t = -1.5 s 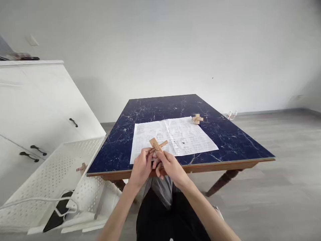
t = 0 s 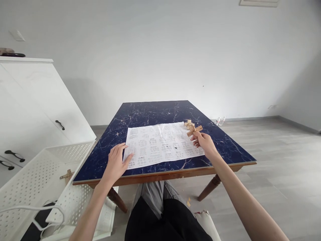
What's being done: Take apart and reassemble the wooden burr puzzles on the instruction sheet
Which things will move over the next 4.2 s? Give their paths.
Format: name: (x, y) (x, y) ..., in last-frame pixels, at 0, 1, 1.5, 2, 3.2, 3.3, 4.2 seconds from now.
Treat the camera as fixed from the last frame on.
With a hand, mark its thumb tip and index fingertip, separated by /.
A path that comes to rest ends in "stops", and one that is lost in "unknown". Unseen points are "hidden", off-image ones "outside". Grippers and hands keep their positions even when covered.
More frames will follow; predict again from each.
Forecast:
right hand: (193, 131)/(194, 137) (178, 139)/(180, 144) (177, 143)/(178, 148) stops

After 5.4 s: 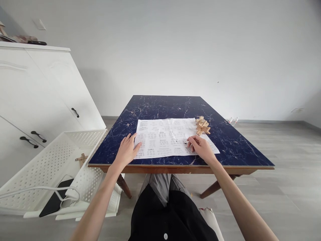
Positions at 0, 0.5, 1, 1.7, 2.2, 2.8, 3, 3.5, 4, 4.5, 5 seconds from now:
pale wooden burr puzzle: (200, 120) (200, 120) (200, 120) (200, 120) (200, 120) (200, 120) (198, 118) (166, 132) (160, 144) (161, 146) (164, 144)
left hand: (140, 142)/(137, 134) (140, 142)/(137, 134) (140, 142)/(137, 134) (140, 142)/(137, 134) (140, 142)/(136, 134) (139, 142)/(136, 134) (138, 143)/(136, 135) (148, 140)/(145, 131) (164, 153)/(162, 139) (164, 154)/(163, 141) (167, 152)/(165, 142)
right hand: (188, 137)/(188, 143) (188, 137)/(188, 143) (188, 136)/(188, 142) (188, 136)/(188, 142) (189, 132)/(188, 138) (200, 120)/(203, 117) (197, 118)/(201, 115) (170, 132)/(170, 132) (166, 147)/(165, 146) (167, 148)/(165, 148) (170, 148)/(168, 147)

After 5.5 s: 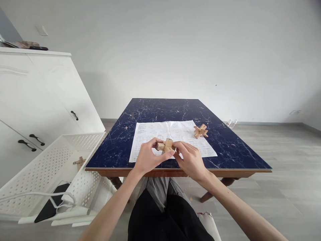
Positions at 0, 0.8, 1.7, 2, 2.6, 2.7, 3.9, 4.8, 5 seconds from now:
pale wooden burr puzzle: (167, 146) (169, 151) (165, 142) (165, 141) (163, 143) (163, 142) (163, 142) (161, 148) (159, 146)
left hand: (172, 151)/(167, 147) (178, 158)/(168, 148) (163, 142)/(163, 136) (162, 143)/(160, 136) (161, 142)/(162, 138) (161, 142)/(162, 138) (139, 132)/(137, 133) (164, 150)/(164, 137) (163, 151)/(162, 137)
right hand: (175, 149)/(172, 150) (177, 153)/(175, 151) (168, 146)/(171, 147) (167, 145)/(170, 148) (164, 144)/(168, 147) (164, 144)/(167, 146) (169, 143)/(168, 143) (166, 145)/(166, 149) (164, 144)/(165, 149)

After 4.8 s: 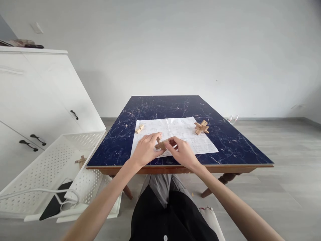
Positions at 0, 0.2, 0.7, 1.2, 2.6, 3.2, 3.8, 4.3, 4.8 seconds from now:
darker wooden burr puzzle: (202, 127) (202, 127) (202, 127) (202, 127) (202, 127) (191, 128) (167, 145) stops
pale wooden burr puzzle: (161, 145) (160, 143) (153, 143) hidden hidden hidden hidden hidden hidden
pale notched wooden puzzle piece: hidden hidden hidden (128, 124) (134, 128) stops
left hand: (164, 147)/(164, 134) (163, 148)/(162, 134) (154, 145)/(156, 134) (134, 130)/(128, 120) (131, 140)/(130, 139) (127, 141)/(128, 142) (172, 160)/(168, 132) stops
right hand: (166, 142)/(167, 146) (164, 141)/(165, 146) (156, 137)/(161, 146) (146, 127)/(153, 132) (211, 127)/(214, 126) (196, 127)/(197, 136) (174, 141)/(178, 152) stops

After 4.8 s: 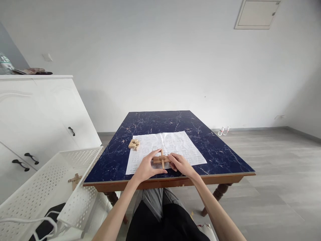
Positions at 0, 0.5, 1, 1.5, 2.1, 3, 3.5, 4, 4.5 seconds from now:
right hand: (168, 155)/(171, 164) (166, 157)/(171, 165) (166, 158)/(165, 157) (166, 159)/(166, 157) (164, 163)/(164, 162) stops

